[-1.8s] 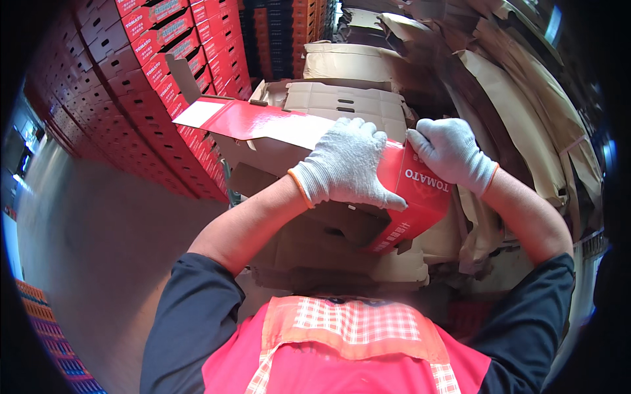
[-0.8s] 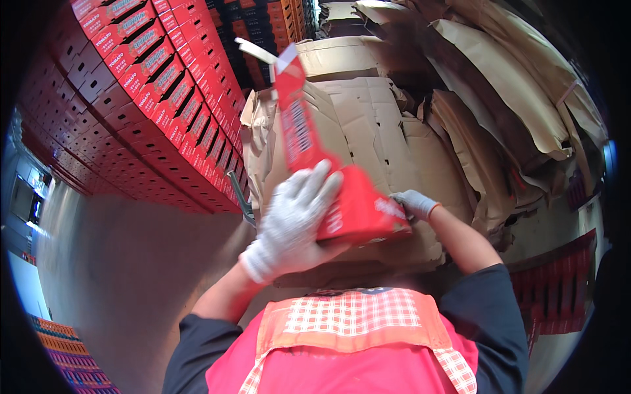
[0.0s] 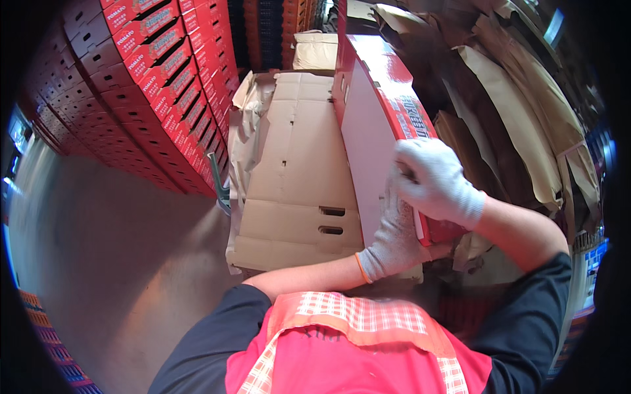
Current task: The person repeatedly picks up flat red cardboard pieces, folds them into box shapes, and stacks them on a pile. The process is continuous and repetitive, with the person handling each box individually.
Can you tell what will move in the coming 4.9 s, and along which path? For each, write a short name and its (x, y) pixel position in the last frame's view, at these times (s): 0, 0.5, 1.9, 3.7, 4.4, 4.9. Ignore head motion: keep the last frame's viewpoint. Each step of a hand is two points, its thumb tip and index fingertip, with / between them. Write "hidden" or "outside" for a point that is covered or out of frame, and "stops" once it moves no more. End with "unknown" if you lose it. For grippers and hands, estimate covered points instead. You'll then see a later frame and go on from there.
red cardboard tomato box: (389, 138) (364, 159) (349, 199) (314, 181) (333, 166) (404, 161)
left hand: (444, 248)/(423, 176) (404, 264)/(376, 197) (265, 228)/(269, 209) (415, 217)/(385, 152) (286, 189)/(297, 159) (405, 258)/(432, 197)
right hand: (397, 180)/(404, 171) (345, 121)/(349, 116) (395, 254)/(395, 227) (415, 132)/(427, 132) (380, 137)/(376, 107) (405, 175)/(400, 177)

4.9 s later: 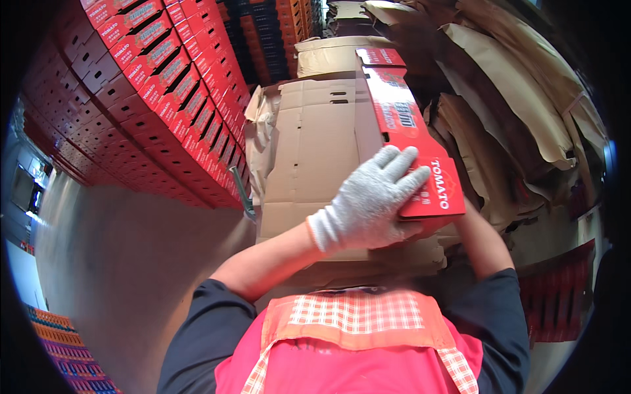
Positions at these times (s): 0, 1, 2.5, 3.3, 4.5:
red cardboard tomato box: (399, 143) (353, 149) (509, 371) (506, 366) hidden
red cardboard tomato box: (320, 163) (320, 163) (320, 163) (320, 163) (347, 186)
left hand: (411, 235)/(425, 169) (373, 228)/(341, 167) (442, 391)/(456, 385) (292, 203)/(270, 178) (289, 186)/(287, 165)
right hand: (411, 159)/(406, 162) (303, 147)/(304, 139) outside/(498, 382) (412, 288)/(412, 276) (396, 192)/(389, 177)

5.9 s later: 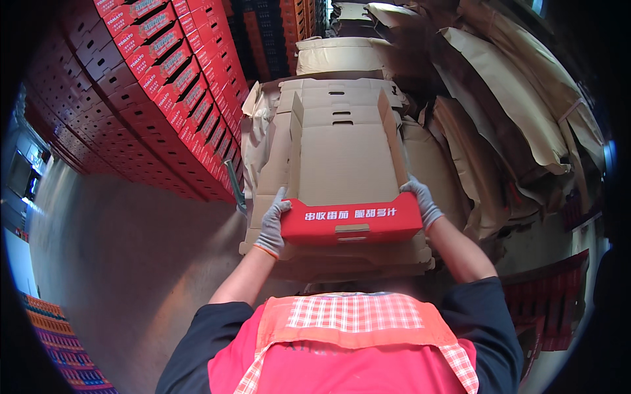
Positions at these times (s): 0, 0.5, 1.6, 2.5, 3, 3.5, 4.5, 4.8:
red cardboard tomato box: (347, 167) (321, 171) (307, 169) (361, 141) (386, 111) (383, 120) (342, 185) (353, 180)
left hand: (285, 203)/(281, 190) (370, 249)/(380, 245) (396, 199)/(362, 124) (371, 226)/(376, 170) (441, 210)/(406, 139) (441, 225)/(416, 158) (245, 181)/(253, 159) (288, 224)/(301, 207)
right hand: (400, 189)/(396, 169) (361, 157)/(342, 119) (363, 116)/(375, 122) (400, 187)/(397, 189) (406, 171)/(413, 140) (379, 158)/(364, 135) (413, 182)/(405, 173) (397, 250)/(384, 219)

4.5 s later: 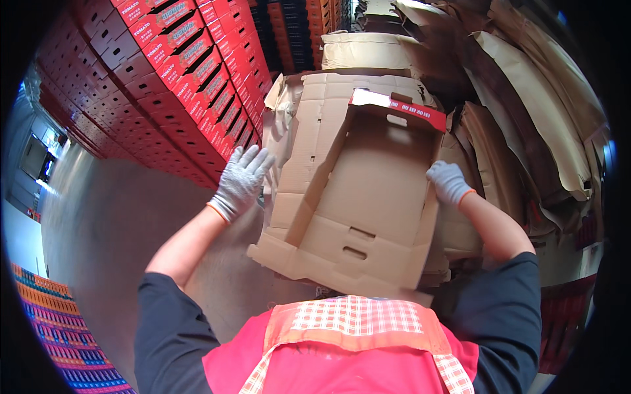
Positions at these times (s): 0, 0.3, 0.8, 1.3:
red cardboard tomato box: (365, 187) (377, 185) (374, 215) (377, 181)
left hand: (266, 180)/(276, 158) (307, 225)/(322, 208) (308, 299)/(333, 278) (314, 203)/(312, 188)
right hand: (437, 190)/(429, 180) (415, 260)/(406, 228) (419, 296)/(417, 277) (429, 214)/(438, 191)

